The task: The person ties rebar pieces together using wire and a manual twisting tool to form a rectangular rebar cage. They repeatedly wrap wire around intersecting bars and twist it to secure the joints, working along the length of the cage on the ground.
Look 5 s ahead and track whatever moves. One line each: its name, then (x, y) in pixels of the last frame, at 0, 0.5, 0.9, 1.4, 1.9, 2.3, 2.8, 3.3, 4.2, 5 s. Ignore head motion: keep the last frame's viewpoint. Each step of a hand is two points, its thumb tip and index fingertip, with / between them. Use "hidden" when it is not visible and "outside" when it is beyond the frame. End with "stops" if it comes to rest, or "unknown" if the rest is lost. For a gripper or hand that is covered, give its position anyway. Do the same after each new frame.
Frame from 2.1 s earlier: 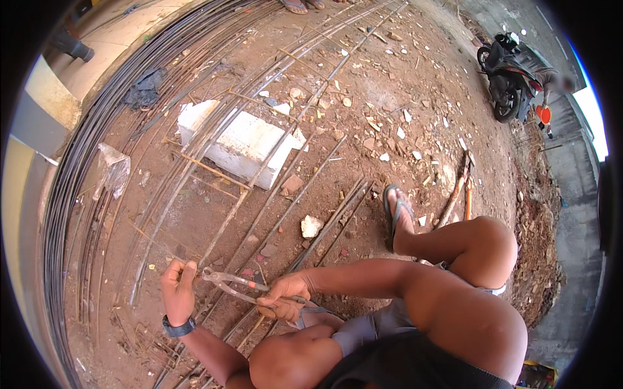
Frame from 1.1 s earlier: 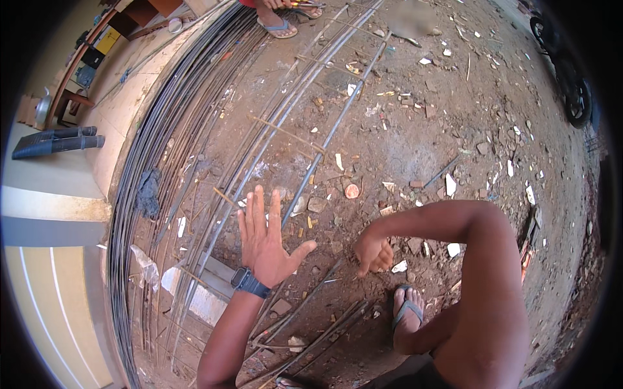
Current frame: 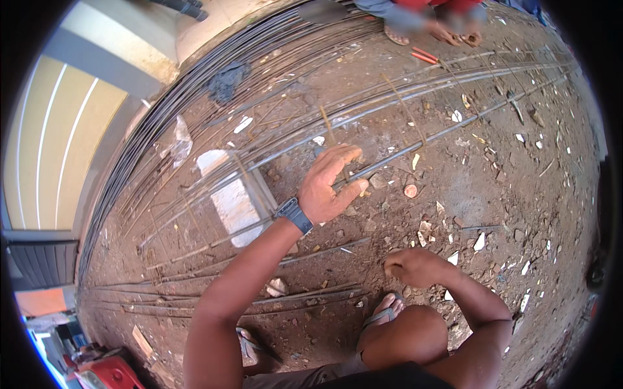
long rectangular rebar cage: (355, 136) (285, 176) (317, 157) (312, 169) (302, 179) (282, 185) (294, 174) (285, 175) (246, 199) (252, 194)
left hand: (361, 192)/(357, 159) (163, 230)/(155, 217) (169, 232)/(154, 217) (178, 246)/(166, 229) (188, 258)/(175, 250) (189, 264)/(182, 253) (163, 235)/(156, 225) (160, 231)/(155, 229) (169, 236)/(172, 233) (163, 244)/(165, 237)
right hand: (390, 272)/(393, 269) (238, 192)/(246, 163) (242, 189)/(268, 153) (250, 201)/(280, 161) (314, 203)/(309, 164) (323, 200)/(320, 173) (334, 213)/(361, 185) (305, 246)/(325, 236) (281, 243)/(304, 242) (229, 223)/(244, 209)

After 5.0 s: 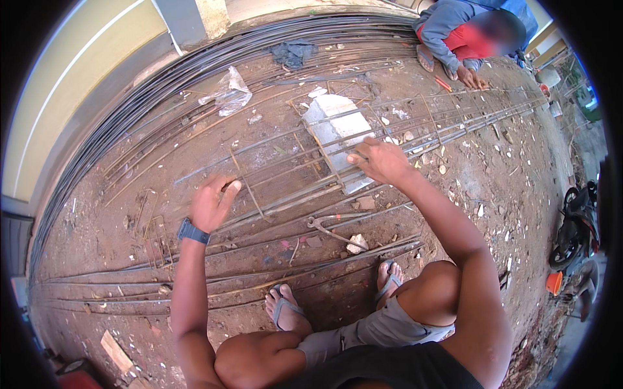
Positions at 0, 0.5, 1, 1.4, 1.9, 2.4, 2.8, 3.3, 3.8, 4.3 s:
thin tie wire: hidden hidden hidden hidden (411, 173) (327, 191) (299, 187) (265, 199) (257, 180) (260, 188)
left hand: (238, 186)/(233, 180) (247, 177)/(233, 189) (249, 175)/(238, 185) (249, 175)/(245, 182) (257, 173)/(253, 179) (258, 172)/(254, 178) (258, 173)/(254, 181) stops
right hand: (353, 160)/(359, 153) (362, 146)/(372, 141) (380, 173)/(387, 169) (371, 180)/(375, 149) (432, 158)/(416, 178) (323, 189)/(323, 198) (303, 188)/(300, 184) (263, 201)/(263, 204) (259, 192)/(267, 175) (261, 200)/(269, 199)

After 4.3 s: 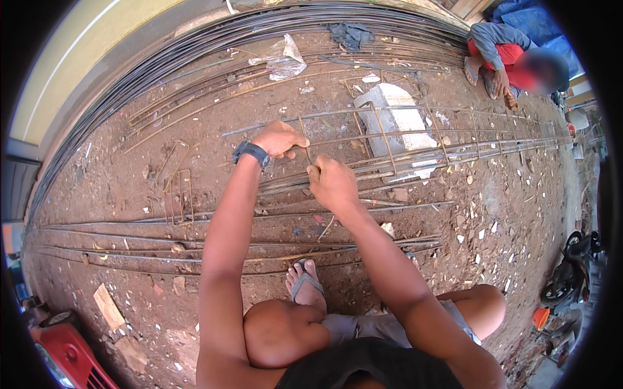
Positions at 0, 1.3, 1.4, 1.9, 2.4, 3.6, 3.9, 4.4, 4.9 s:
thin tie wire: (311, 159) (311, 149) (313, 144) (307, 137) (306, 140) (316, 171) (314, 168) (318, 178) (321, 175)
right hand: (312, 170)/(319, 171) (312, 156)/(318, 154) (316, 147)/(320, 143) (310, 132)/(314, 131) (307, 129)/(310, 129) (317, 146)/(319, 146) (323, 157)/(327, 158) (325, 146)/(329, 135) (313, 141)/(315, 144)

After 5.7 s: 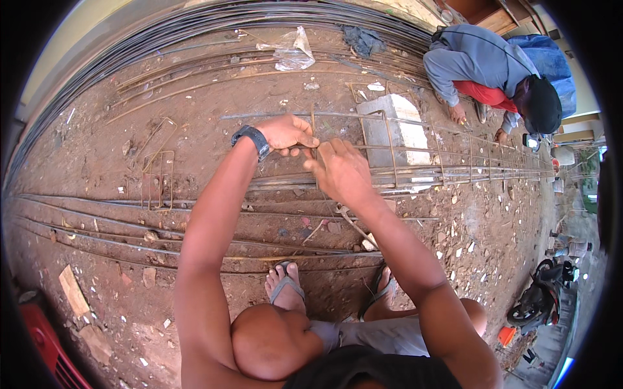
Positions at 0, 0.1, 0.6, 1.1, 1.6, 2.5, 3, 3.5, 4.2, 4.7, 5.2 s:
rusty metal pincers: (355, 224) (355, 224) (355, 224) (355, 224) (355, 224) (355, 224) (358, 226) (364, 184) (353, 149) (355, 168) (354, 164)
thin tie wire: (314, 156) (313, 155) (321, 148) (322, 139) (329, 154) (314, 148) (315, 148) (316, 148) (319, 148) stops
right hand: (313, 165)/(324, 152) (303, 178)/(321, 155) (320, 179)/(328, 149) (337, 138)/(336, 138) (341, 172)/(349, 174) (373, 189)/(381, 183) (366, 233)/(366, 218) (379, 201)/(373, 183) (380, 151)/(378, 133) (351, 173)/(371, 196) (372, 186)/(386, 174)

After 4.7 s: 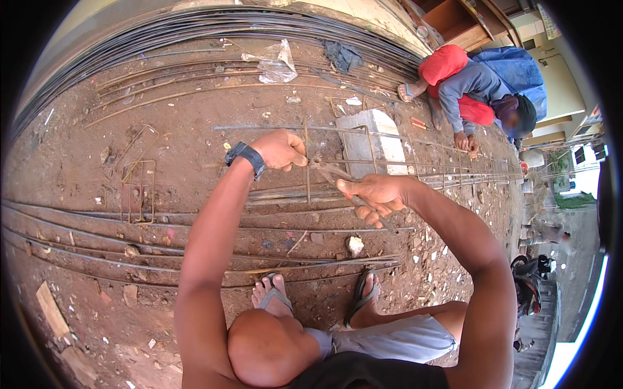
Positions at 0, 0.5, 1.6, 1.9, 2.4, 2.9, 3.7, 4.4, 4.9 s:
rusty metal pincers: (343, 180) (339, 176) (346, 160) (355, 167) (369, 228) (351, 228) (331, 173) (384, 217) (409, 238)
thin tie wire: (309, 162) (310, 164) hidden hidden hidden hidden hidden (386, 177) hidden
left hand: (307, 162)/(302, 161) (305, 163)/(301, 161) (319, 145)/(298, 162) (306, 151)/(298, 134) (289, 188)/(286, 169) (280, 155)/(276, 152) (289, 144)/(288, 149) (386, 172)/(382, 175) (434, 154)/(422, 145)
right hand: (341, 185)/(357, 206) (358, 197)/(370, 185) (380, 162)/(382, 154) (367, 184)/(382, 176) (378, 239)/(383, 227) (369, 236)/(367, 229) (347, 202)/(352, 196) (406, 248)/(406, 229) (502, 191)/(499, 179)

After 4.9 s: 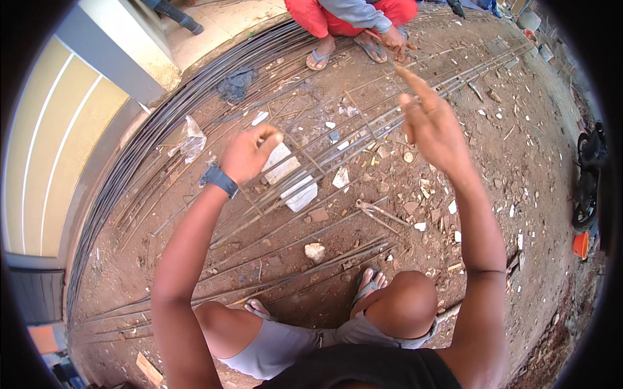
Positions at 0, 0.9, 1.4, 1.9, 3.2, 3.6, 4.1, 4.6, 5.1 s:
long rectangular rebar cage: (350, 124) (350, 124) (392, 109) stops
thin tie wire: hidden hidden (398, 114) (401, 110) (390, 98) (396, 103) (386, 98) (399, 104) (394, 105)
left hand: (277, 140)/(270, 138) (378, 121)/(375, 115) (390, 104)/(384, 113) (391, 101)/(380, 111) (392, 102)/(391, 107) (396, 103)/(391, 106) (386, 106)/(387, 108) (394, 103)/(390, 107) (393, 101)/(389, 106)
right hand: (403, 98)/(397, 80) (467, 150)/(461, 143) (412, 129)/(409, 130) (415, 121)/(415, 127) (395, 92)/(397, 97) (401, 99)/(401, 101) (392, 91)/(393, 90) (403, 100)/(404, 103) (398, 104)/(401, 108)

